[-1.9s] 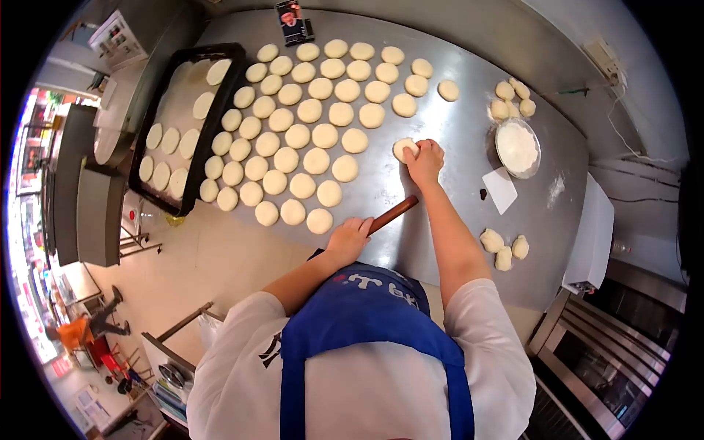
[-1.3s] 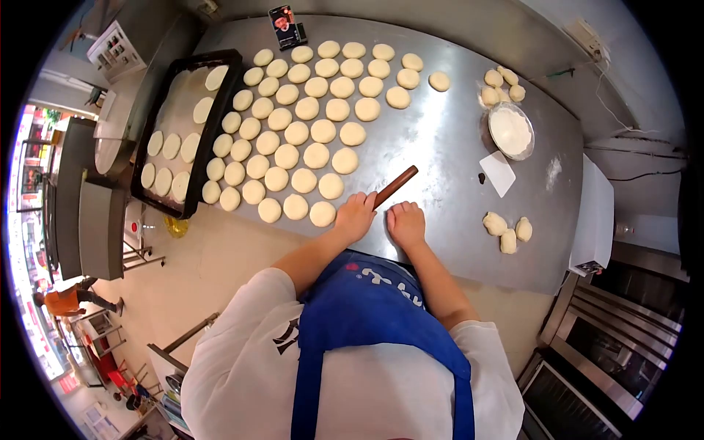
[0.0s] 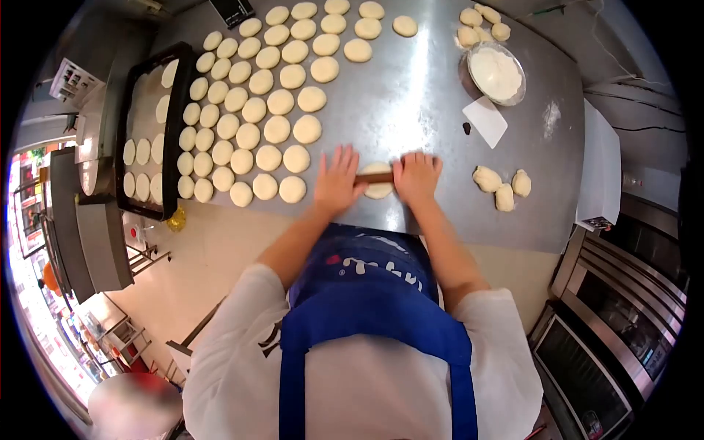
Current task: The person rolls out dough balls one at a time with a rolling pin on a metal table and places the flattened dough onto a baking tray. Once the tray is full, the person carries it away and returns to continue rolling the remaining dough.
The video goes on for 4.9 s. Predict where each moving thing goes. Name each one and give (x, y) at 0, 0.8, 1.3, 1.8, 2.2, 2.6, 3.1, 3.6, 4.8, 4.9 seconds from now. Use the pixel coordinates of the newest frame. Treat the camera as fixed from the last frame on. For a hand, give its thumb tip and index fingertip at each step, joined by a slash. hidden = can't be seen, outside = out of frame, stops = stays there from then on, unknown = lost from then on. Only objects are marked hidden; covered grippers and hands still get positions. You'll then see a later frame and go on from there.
wooden rolling pin: (377, 177) (375, 188) (374, 215) (377, 172) (377, 187) (373, 185) (380, 207) (396, 199) (385, 197) (369, 186)
round white dough piece: (377, 181) (379, 180) (375, 177) (375, 176) (375, 176) (377, 174) (309, 164) (147, 115) stops
left hand: (361, 182)/(355, 153) (374, 171)/(374, 163) (369, 182)/(352, 156) (363, 166)/(357, 133) (356, 197)/(353, 165) (379, 168)/(374, 154) (292, 160)/(291, 154) (132, 118)/(146, 107) (359, 207)/(365, 186) (350, 209)/(350, 191)
right hand: (394, 162)/(404, 158) (395, 191)/(401, 170) (404, 212)/(402, 203) (396, 166)/(410, 145) (394, 196)/(404, 172) (392, 196)/(401, 173) (402, 214)/(404, 203) (399, 225)/(409, 215) (404, 200)/(401, 184) (397, 178)/(399, 163)

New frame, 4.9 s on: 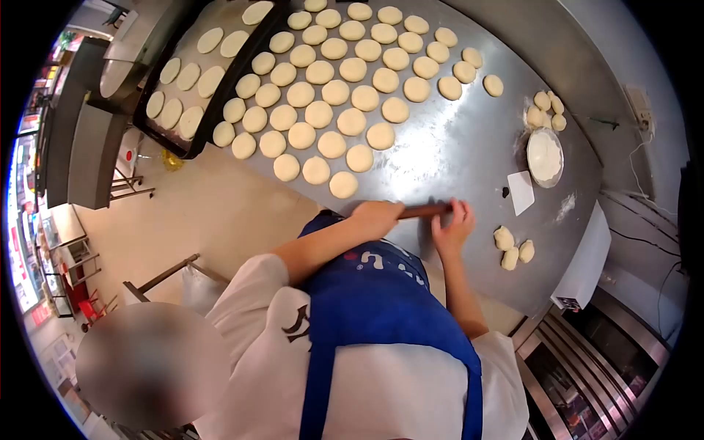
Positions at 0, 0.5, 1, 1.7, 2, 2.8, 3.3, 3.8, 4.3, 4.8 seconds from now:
wooden rolling pin: (418, 211) (308, 173) (412, 179) (401, 172) (405, 172) (414, 219) (411, 221) (417, 209) (423, 192) (421, 191)
round white dough piece: (343, 185) (334, 189) hidden hidden hidden (420, 210) (424, 210) (413, 206) stops
left hand: (393, 224)/(396, 208) (320, 213)/(311, 204) (391, 199)/(385, 187) (386, 199)/(381, 184) (385, 198)/(381, 182) (396, 219)/(405, 193) (422, 208)/(419, 197) (413, 194)/(409, 167) (413, 185)/(416, 152) (416, 181)/(423, 169)
right hand: (444, 213)/(453, 202) (335, 194)/(343, 179) (405, 201)/(411, 202) (401, 190)/(418, 170) (400, 188)/(420, 165) (426, 228)/(443, 211) (422, 240)/(435, 226) (435, 220)/(436, 215) (442, 187)/(461, 175) (441, 187)/(457, 172)

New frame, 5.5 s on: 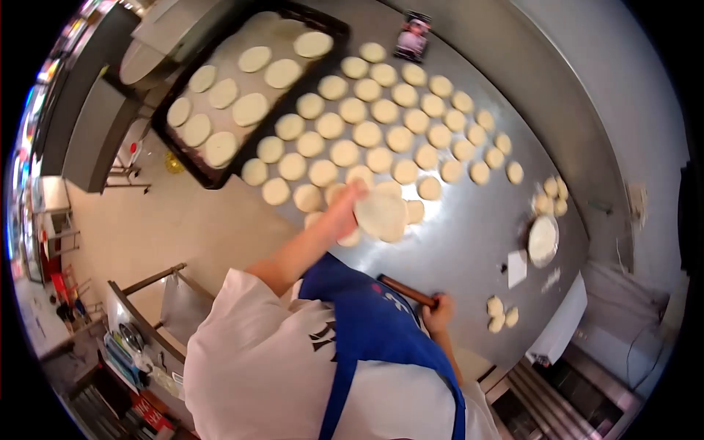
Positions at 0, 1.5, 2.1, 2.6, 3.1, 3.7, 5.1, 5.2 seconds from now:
wooden rolling pin: (411, 293) (406, 273) (362, 248) (426, 250) (418, 242) (428, 282) (416, 304) (432, 285)
round white dough piece: (381, 214) (234, 47) stops
round white dough piece: (414, 211) (414, 211) (402, 255) hidden hidden (425, 279) (429, 277) (430, 272)
left hand: (363, 190)/(368, 184) (386, 275)/(409, 254) (362, 277)/(353, 260) (404, 264)/(410, 247) (397, 264)/(404, 244) (406, 283)/(418, 266) (429, 280)/(424, 254) (431, 270)/(431, 240)
right hand: (428, 305)/(434, 299) (414, 282)/(425, 275) (375, 239)/(386, 231) (416, 269)/(421, 268) (415, 258)/(431, 244) (430, 284)/(439, 280) (430, 307)/(433, 300) (440, 293)/(443, 287)

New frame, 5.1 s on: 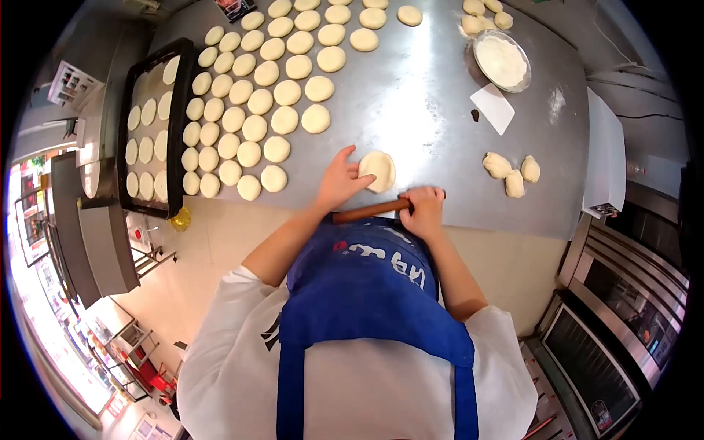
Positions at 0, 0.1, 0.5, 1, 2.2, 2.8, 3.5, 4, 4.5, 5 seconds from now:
wooden rolling pin: (385, 208) (388, 178) (376, 166) (372, 159) (355, 177) (328, 207) (313, 196) (262, 160) (319, 144) (349, 132)
round white dough piece: (376, 172) (377, 165) (374, 169) (374, 169) (184, 133) (162, 77) (154, 78) stops
round white dough piece: (316, 119) (316, 119) (316, 119) (316, 119) (316, 119) (316, 119) (316, 119) (315, 119) (347, 165) (350, 166)
left hand: (372, 174)/(355, 151) (371, 162)/(353, 133) (363, 156)/(353, 126) (358, 151)/(351, 123) (165, 135)/(175, 120) (151, 72)/(160, 69) (214, 81)/(209, 64) (271, 198)/(265, 191) (315, 179)/(308, 172) (334, 158)/(326, 148)
right hand: (405, 204)/(403, 195) (403, 182)/(402, 174) (394, 160)/(407, 135) (388, 148)/(399, 124) (384, 176)/(380, 164) (351, 220)/(354, 205) (339, 203)/(340, 189) (324, 115)/(336, 106) (348, 160)/(350, 150) (337, 166)/(345, 148)

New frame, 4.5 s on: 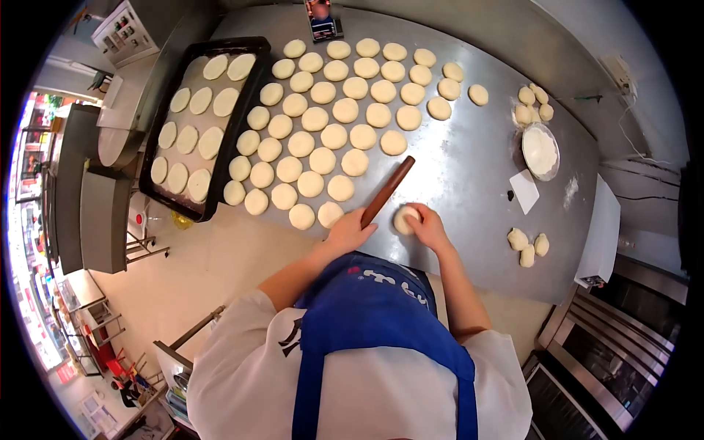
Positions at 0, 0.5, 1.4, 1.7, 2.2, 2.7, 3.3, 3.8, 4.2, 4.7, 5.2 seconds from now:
wooden rolling pin: (385, 195) (408, 189) (409, 229) (418, 210) (410, 210) (401, 262) (414, 215) (414, 214) (407, 232) (412, 222) (413, 233)
round white dough piece: (406, 220) (410, 221) (417, 224) (417, 224) (417, 224) (424, 229) (414, 214) (414, 214) (409, 233) (415, 219) (409, 215)
left hand: (375, 226)/(367, 217) (390, 209)/(383, 197) (395, 233)/(399, 213) (411, 202)/(409, 170) (418, 206)/(420, 195) (423, 226)/(416, 207) (405, 201)/(407, 172) (404, 203)/(406, 175) (392, 245)/(397, 212) (406, 217)/(412, 206) (410, 210)/(407, 201)
right hand: (406, 215)/(407, 206) (393, 217)/(403, 203) (428, 230)/(434, 224) (440, 201)/(450, 192) (432, 209)/(444, 192) (421, 267)/(425, 257) (429, 218)/(445, 202) (431, 215)/(446, 199) (418, 251)/(432, 231) (432, 226)/(437, 203) (431, 238)/(432, 225)

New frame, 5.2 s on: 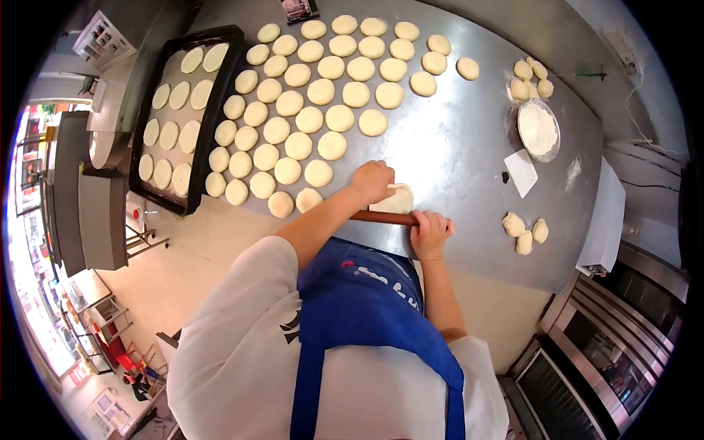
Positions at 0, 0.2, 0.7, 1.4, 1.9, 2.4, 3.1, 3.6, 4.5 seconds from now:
wooden rolling pin: (396, 219) (389, 242) (445, 156) (455, 157) stops
round white dough piece: (393, 199) (403, 217) (236, 162) (177, 62) (176, 62) (173, 64) (173, 64) (173, 64) (167, 61)
left hand: (393, 194)/(390, 185) (400, 221)/(401, 212) (229, 159)/(233, 148) (172, 56)/(178, 55) (189, 62)/(176, 57) (186, 59)/(177, 53) (127, 165)/(127, 163) (137, 142)/(141, 140) (126, 157)/(133, 148)
right hand: (416, 224)/(416, 210) (420, 238)/(418, 230) (458, 191)/(464, 180) (371, 226)/(383, 206) (354, 234)/(367, 221) (343, 232)/(356, 221) (209, 202)/(215, 185) (182, 177)/(200, 166) (195, 198)/(205, 191)

